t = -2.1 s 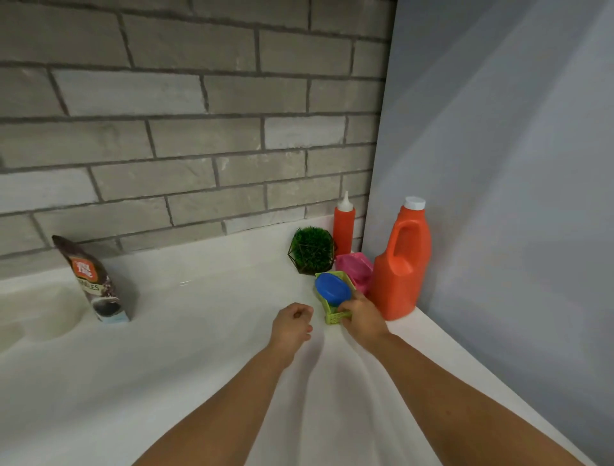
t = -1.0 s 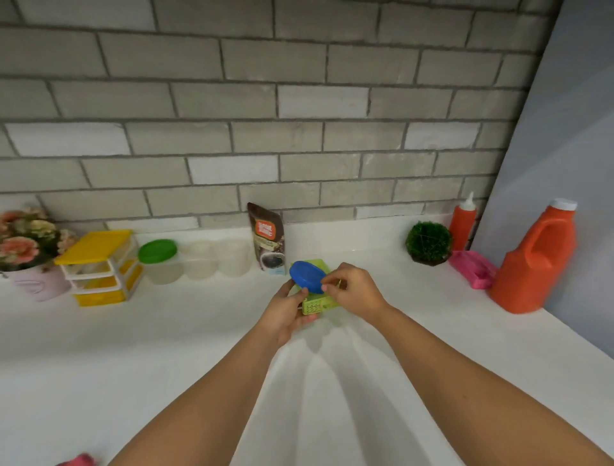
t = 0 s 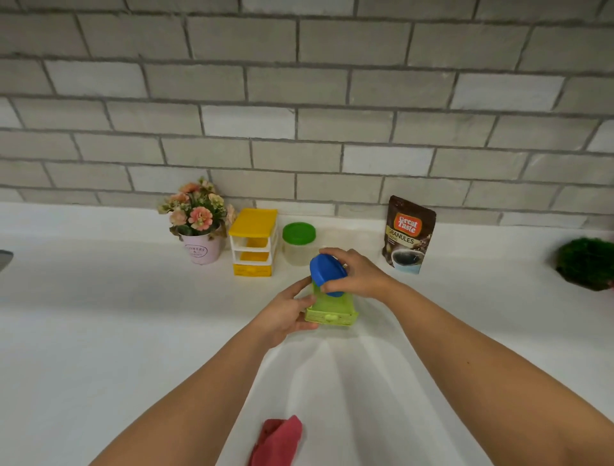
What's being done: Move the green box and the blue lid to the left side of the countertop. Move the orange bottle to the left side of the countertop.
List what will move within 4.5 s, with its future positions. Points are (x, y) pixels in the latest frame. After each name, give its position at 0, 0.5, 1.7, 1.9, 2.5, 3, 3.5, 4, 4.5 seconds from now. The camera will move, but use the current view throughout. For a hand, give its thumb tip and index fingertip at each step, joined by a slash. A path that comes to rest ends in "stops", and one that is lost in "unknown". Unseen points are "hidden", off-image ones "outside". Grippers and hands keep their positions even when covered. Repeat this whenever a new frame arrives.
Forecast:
lime green plastic drawer: (333, 304) (304, 275) (271, 288) (253, 281) (240, 272) (248, 261) (251, 257) stops
round blue lid: (327, 273) (333, 229) (333, 235) stops
left hand: (317, 297)/(315, 279) (290, 281)/(287, 265) (252, 291)/(259, 277) (234, 284)/(245, 274) (206, 249)/(210, 240) (236, 247)/(238, 227) (227, 249)/(240, 228) (234, 250)/(239, 227) (304, 252)/(308, 237)
right hand: (320, 287)/(318, 250) (327, 239)/(338, 221) (283, 269)/(281, 259) (262, 301)/(259, 282) (252, 283)/(257, 280) (255, 264)/(271, 238) (257, 259)/(267, 254) (268, 261)/(284, 248) (338, 279)/(343, 279)

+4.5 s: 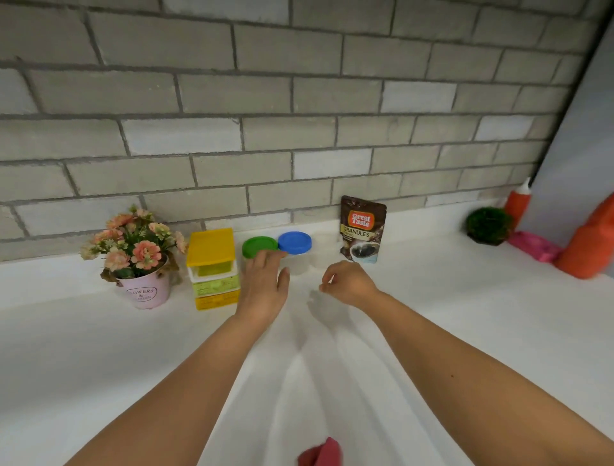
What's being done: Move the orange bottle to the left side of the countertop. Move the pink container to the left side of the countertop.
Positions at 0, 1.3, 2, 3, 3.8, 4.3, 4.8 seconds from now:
large orange jug with white cap: (592, 245) (592, 245) (593, 236) (541, 225) (407, 221) (390, 223) (398, 218)
left hand: (284, 267)/(281, 250) (589, 260)/(586, 258) (603, 212)/(599, 215) (578, 180)/(582, 185) (434, 192)/(440, 196) (414, 192)/(412, 197) (426, 199)/(411, 196)
right hand: (319, 285)/(322, 284) outside (599, 246)/outside (568, 231)/(559, 198) (427, 225)/(423, 200) (412, 223)/(406, 201) (428, 221)/(423, 209)

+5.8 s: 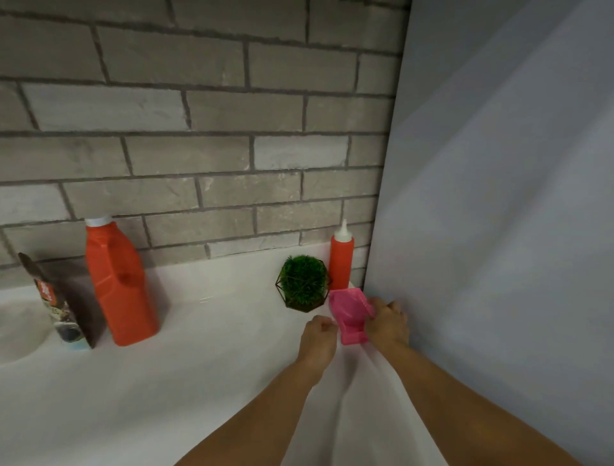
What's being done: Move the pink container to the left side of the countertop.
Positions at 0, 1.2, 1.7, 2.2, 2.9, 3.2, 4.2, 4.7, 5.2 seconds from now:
pink plastic drawer: (351, 318) (325, 341) (156, 410) outside outside outside outside outside outside
round pink lid: (350, 307) (324, 331) (141, 398) outside outside outside outside stops
left hand: (331, 324)/(336, 322) (300, 347)/(310, 344) (125, 424)/(142, 397) outside outside outside outside outside outside
right hand: (374, 316)/(371, 302) (357, 343)/(352, 346) (206, 404)/(191, 424) outside outside outside outside outside outside

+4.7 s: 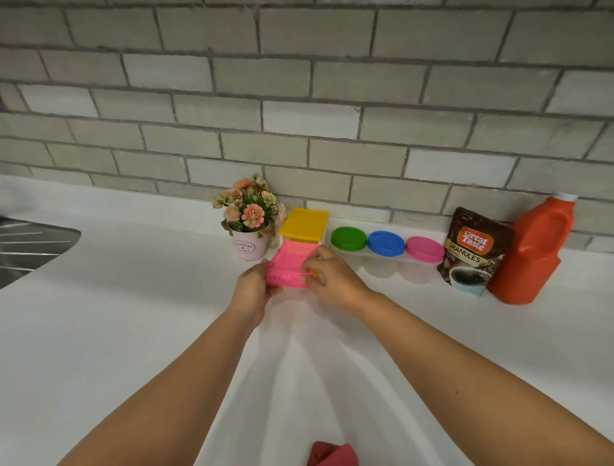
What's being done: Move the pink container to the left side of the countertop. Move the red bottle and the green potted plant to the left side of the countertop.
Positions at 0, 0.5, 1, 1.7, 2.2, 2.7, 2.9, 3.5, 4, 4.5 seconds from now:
pink plastic drawer: (291, 265) (291, 261) (301, 253) (303, 247) stops
left hand: (270, 265)/(280, 266) (264, 257)/(278, 260) (280, 247)/(282, 228) (277, 239)/(286, 232) (297, 242)/(290, 220) (418, 256)/(412, 252) (512, 281)/(498, 276) outside outside outside
right hand: (302, 277)/(301, 272) (299, 270)/(300, 269) (308, 255)/(308, 235) (314, 242)/(312, 233) (327, 247)/(330, 227) (464, 267)/(466, 273) (562, 297)/(565, 308) outside outside outside

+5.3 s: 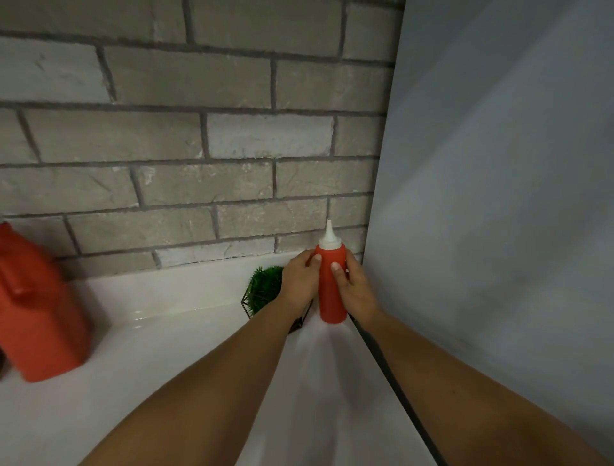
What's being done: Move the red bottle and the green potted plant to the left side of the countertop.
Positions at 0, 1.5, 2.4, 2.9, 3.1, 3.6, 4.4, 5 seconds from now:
red squeeze bottle: (331, 279) (109, 309) (111, 300) stops
green plant in geometric pot: (269, 294) (269, 294) (269, 294) (275, 300) (279, 299) (249, 295) (196, 313) (180, 317)
left hand: (317, 254)/(321, 249) (74, 309)/(84, 273) (156, 320)/(136, 283) (243, 304)/(241, 291) (250, 304)/(254, 292) (220, 303)/(218, 274) (156, 326)/(165, 302) (84, 349)/(107, 332)
right hand: (329, 261)/(334, 245) (96, 288)/(110, 262) (202, 272)/(216, 240) (259, 320)/(296, 265) (272, 322)/(296, 270) (237, 332)/(259, 272) (175, 353)/(206, 285) (150, 325)/(183, 285)

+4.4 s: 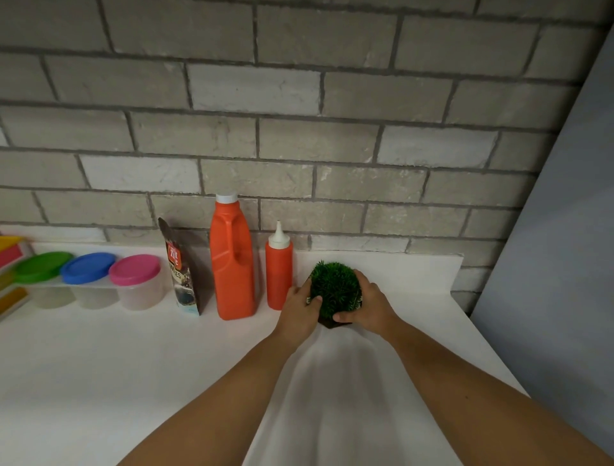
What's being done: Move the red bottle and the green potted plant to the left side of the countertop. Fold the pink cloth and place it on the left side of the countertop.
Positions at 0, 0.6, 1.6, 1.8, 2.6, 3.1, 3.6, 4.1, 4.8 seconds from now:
left hand: (320, 296)/(322, 278) (284, 302)/(292, 293) outside outside outside outside outside outside outside
right hand: (329, 322)/(349, 271) (325, 294)/(345, 267) outside outside unknown

